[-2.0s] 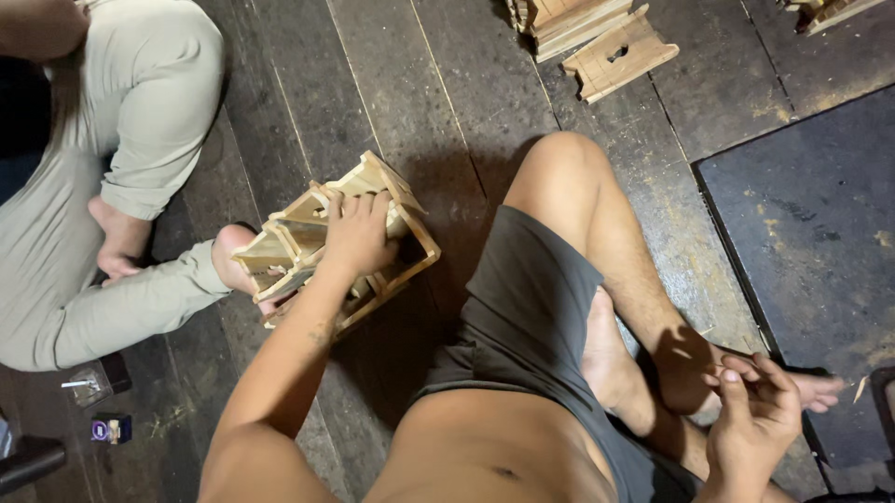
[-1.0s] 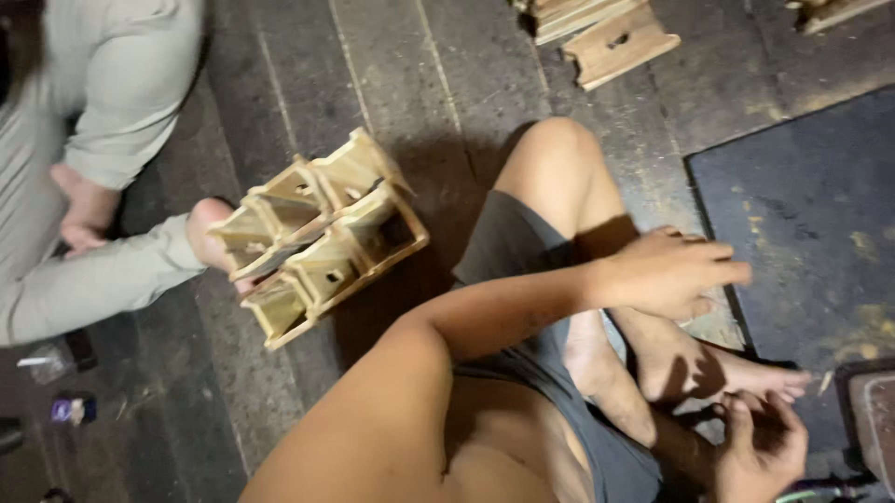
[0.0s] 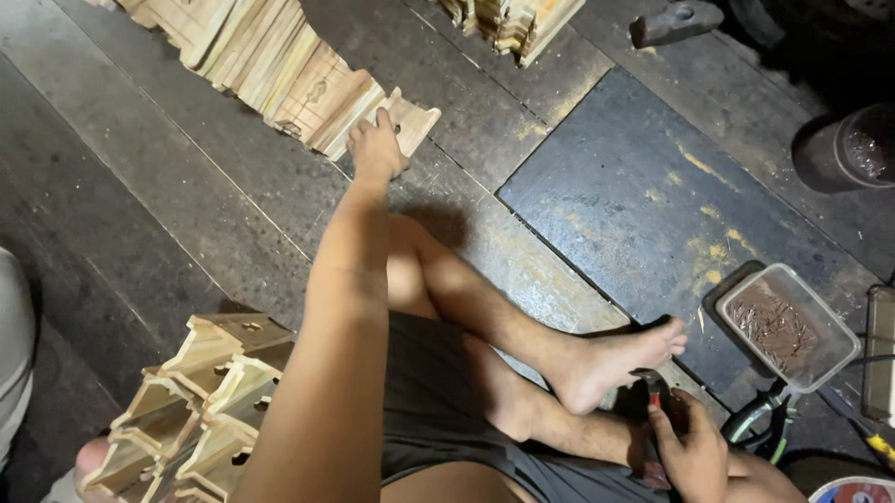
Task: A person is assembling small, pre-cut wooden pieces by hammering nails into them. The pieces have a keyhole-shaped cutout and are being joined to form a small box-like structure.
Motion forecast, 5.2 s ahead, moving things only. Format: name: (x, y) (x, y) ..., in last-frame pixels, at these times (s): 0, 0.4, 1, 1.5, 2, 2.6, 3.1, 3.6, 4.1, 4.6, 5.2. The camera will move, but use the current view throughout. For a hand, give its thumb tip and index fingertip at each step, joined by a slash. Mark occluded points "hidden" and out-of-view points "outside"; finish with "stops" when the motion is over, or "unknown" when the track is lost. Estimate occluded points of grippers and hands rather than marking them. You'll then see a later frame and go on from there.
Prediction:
wooden panel with keyhole cutout: (406, 126) (424, 125) (516, 156) (504, 151) (504, 151) (504, 151) (526, 150) (659, 234) (672, 257) (688, 274) (685, 275)
narrow tapered wooden panel: hidden outside outside outside (568, 94) (701, 203) (687, 207) stops
narrow tapered wooden panel: hidden hidden hidden hidden (559, 88) (678, 191) (645, 239) (632, 278) (611, 265) (619, 274) (620, 278)
left hand: (403, 160)/(381, 118) (430, 165)/(398, 113) (515, 154)/(510, 93) (527, 31)/(532, 26) (545, 139)/(537, 138) (577, 201)/(582, 162) (503, 177)/(481, 116) (601, 210)/(560, 176) (625, 250)/(590, 225) (604, 271)/(607, 224) (613, 274)/(597, 240)
right hand: (653, 412)/(673, 391) (654, 413)/(671, 394) (648, 413)/(666, 391) (651, 412)/(669, 392) (670, 278)/(687, 264) (693, 223)/(718, 213) (674, 264)/(678, 251) (638, 288)/(641, 282) (631, 295)/(649, 292) (652, 306)/(666, 322) (652, 313)/(666, 329)

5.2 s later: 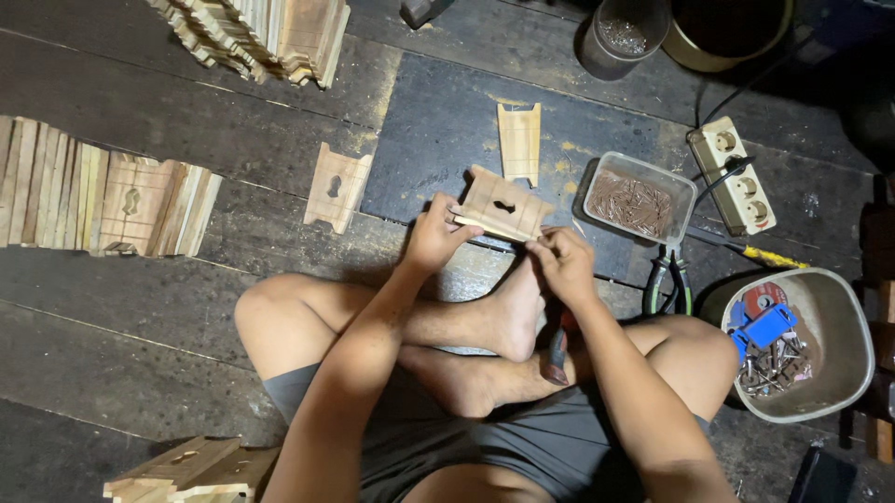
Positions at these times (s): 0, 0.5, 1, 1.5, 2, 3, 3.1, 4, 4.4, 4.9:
narrow tapered wooden panel: (491, 229) (511, 240) (511, 241) (513, 240) (516, 241) (517, 242) (517, 241) hidden hidden hidden
small metal nail: hidden hidden hidden hidden hidden hidden hidden (545, 232) (557, 243) (575, 260)
left hand: (481, 229)/(456, 207) (493, 234)/(506, 210) (496, 238)/(503, 217) (495, 234)/(503, 219) (501, 239)/(505, 217) (500, 240)/(502, 225) stops
right hand: (531, 244)/(548, 251) (530, 248)/(547, 252) (533, 244)/(553, 248) (535, 246)/(553, 249) (534, 245)/(553, 252) (619, 210)/(618, 204) (617, 210)/(617, 204) (546, 236)/(545, 230) (532, 237)/(544, 230) (522, 232)/(528, 227)

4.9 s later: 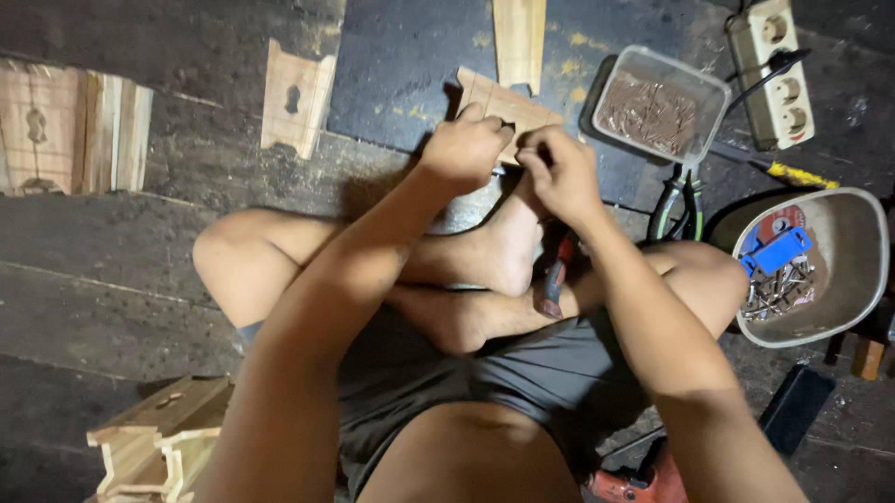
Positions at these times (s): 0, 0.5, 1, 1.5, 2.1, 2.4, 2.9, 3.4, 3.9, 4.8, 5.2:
wooden panel with keyhole cutout: (508, 119) (554, 164) (573, 199) (567, 195) (572, 205) (560, 188) (497, 109) (503, 116) (496, 120) (530, 121) (521, 128)
narrow tapered wooden panel: hidden (452, 151) (452, 151) (452, 151) (452, 151) (452, 151) (516, 158) (524, 159) (519, 161) (532, 167) (529, 170)
claw hammer with red and black handle: (562, 260) (562, 260) (562, 260) (562, 260) (562, 260) (562, 260) (562, 260) (588, 235) (611, 229) (589, 154) (575, 156)
small metal nail: (583, 190) (611, 220) (621, 264) (609, 261) (616, 276) (591, 256) hidden hidden hidden hidden hidden
left hand: (493, 164)/(499, 146) (535, 196)/(558, 181) (568, 248)/(581, 220) (557, 242)/(568, 215) (565, 244)/(572, 227) (551, 233)/(541, 243) (475, 144)/(499, 124) (481, 148)/(505, 128) (477, 145)/(492, 140) (515, 144)/(520, 134) (509, 144)/(512, 142)
right hand: (519, 153)/(527, 147) (610, 232)/(666, 231) (639, 269)/(699, 294) (625, 267)/(667, 300) (638, 281)/(691, 319) (601, 260)/(634, 296) (582, 227)/(608, 216) (582, 259)/(598, 229) (579, 246)/(617, 225) (549, 179)/(610, 134) (542, 181)/(591, 139)

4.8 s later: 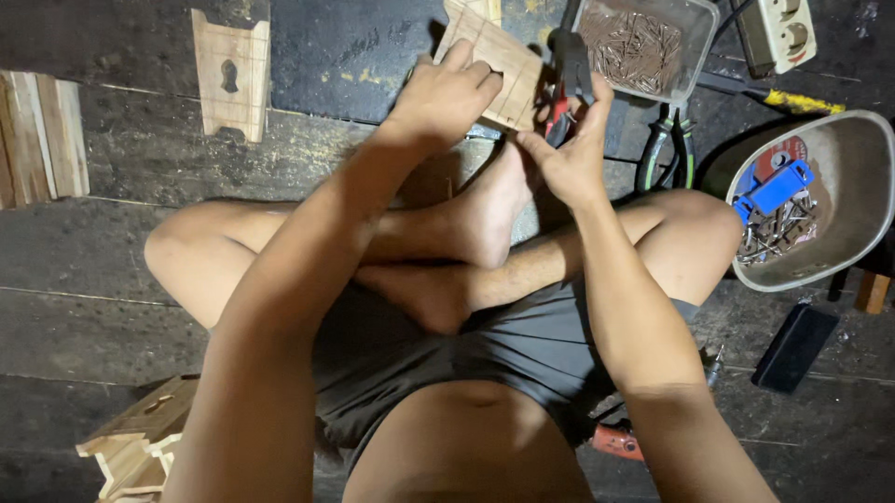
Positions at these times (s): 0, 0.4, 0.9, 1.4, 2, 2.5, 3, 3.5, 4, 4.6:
wooden panel with keyhole cutout: (494, 70) (485, 79) (482, 76) (470, 79) (475, 80) (474, 84) (483, 92) (484, 97) stops
claw hammer with red and black handle: (562, 101) (547, 106) (548, 101) (547, 102) (546, 102) (542, 109) (553, 114) (548, 114) (578, 153) (546, 165)
left hand: (480, 98)/(486, 86) (474, 98)/(478, 96) (478, 119)/(481, 83) (471, 127)/(465, 92) (466, 120)/(469, 95) (463, 120)/(466, 96) (456, 117)/(465, 100) (461, 122)/(464, 98) (451, 112)/(460, 105) (452, 111)/(460, 104)
right hand: (520, 134)/(583, 75) (514, 137)/(562, 84) (515, 130)/(559, 77) (516, 130)/(558, 79) (513, 129)/(555, 78) (515, 131)/(554, 78) (522, 132)/(571, 90) (522, 131)/(567, 94) (545, 163)/(605, 118) (528, 183)/(559, 139)

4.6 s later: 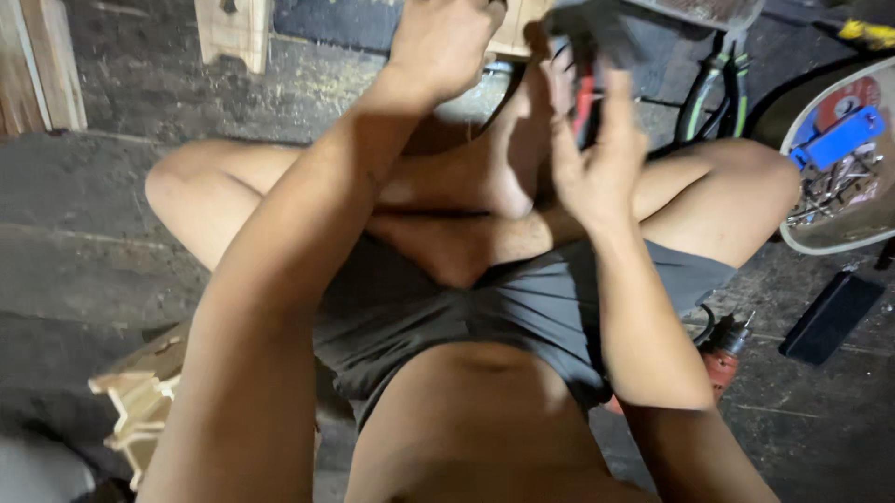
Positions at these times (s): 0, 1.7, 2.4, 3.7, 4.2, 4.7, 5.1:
wooden panel with keyhole cutout: (515, 24) (514, 23) (504, 5) outside outside outside outside
narrow tapered wooden panel: hidden hidden hidden hidden (484, 45) (478, 36) (509, 39)
claw hammer with red and black handle: (586, 87) (586, 90) (589, 88) (599, 69) (671, 92) (644, 115) (639, 120)
left hand: (476, 33)/(486, 25) (485, 23)/(482, 23) (474, 31)/(486, 23) (495, 49)/(494, 26) (449, 43)/outside (438, 5)/outside (454, 35)/(451, 10)
right hand: (561, 113)/(603, 56) (562, 108)/(580, 100) (565, 118)/(591, 88) (574, 105)/(594, 111) (633, 115)/(662, 65) (627, 133)/(648, 106) outside

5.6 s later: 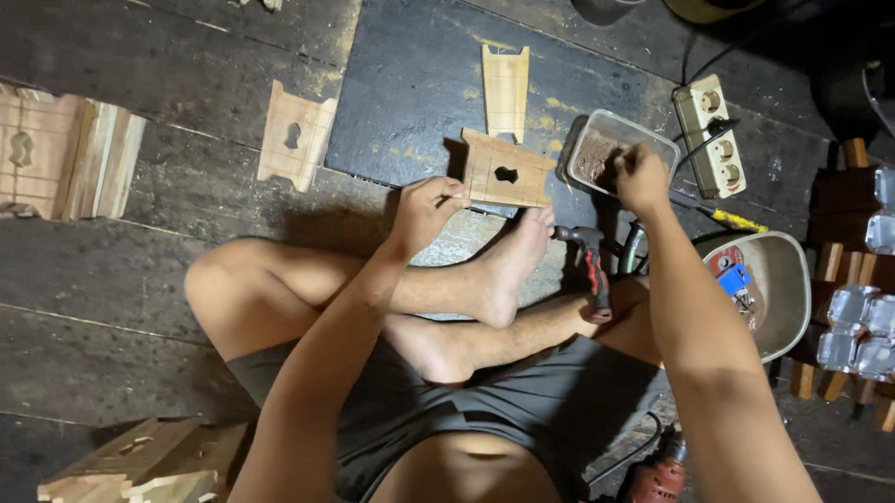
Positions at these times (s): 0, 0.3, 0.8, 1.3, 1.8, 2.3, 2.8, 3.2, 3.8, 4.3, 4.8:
claw hammer with red and black handle: (592, 261) (592, 261) (592, 261) (592, 261) (592, 261) (592, 261) (592, 261) (592, 261) (564, 255) (537, 249) (510, 225)
small metal nail: hidden hidden hidden (526, 183) (517, 183) (490, 189) (479, 186) (466, 184) hidden hidden hidden
left hand: (468, 199)/(462, 190) (468, 200)/(461, 189) (464, 200)/(461, 187) (461, 194)/(459, 184) (461, 183)/(457, 182) stops
right hand: (618, 159)/(625, 161) (615, 171)/(615, 175) (646, 157)/(646, 159) (538, 181)/(539, 181) (527, 180)/(533, 179) (497, 186)/(516, 180) (487, 184)/(500, 188) (475, 185)/(482, 196) (550, 222)/(579, 217) (522, 284)/(549, 223) (494, 247)/(515, 213)

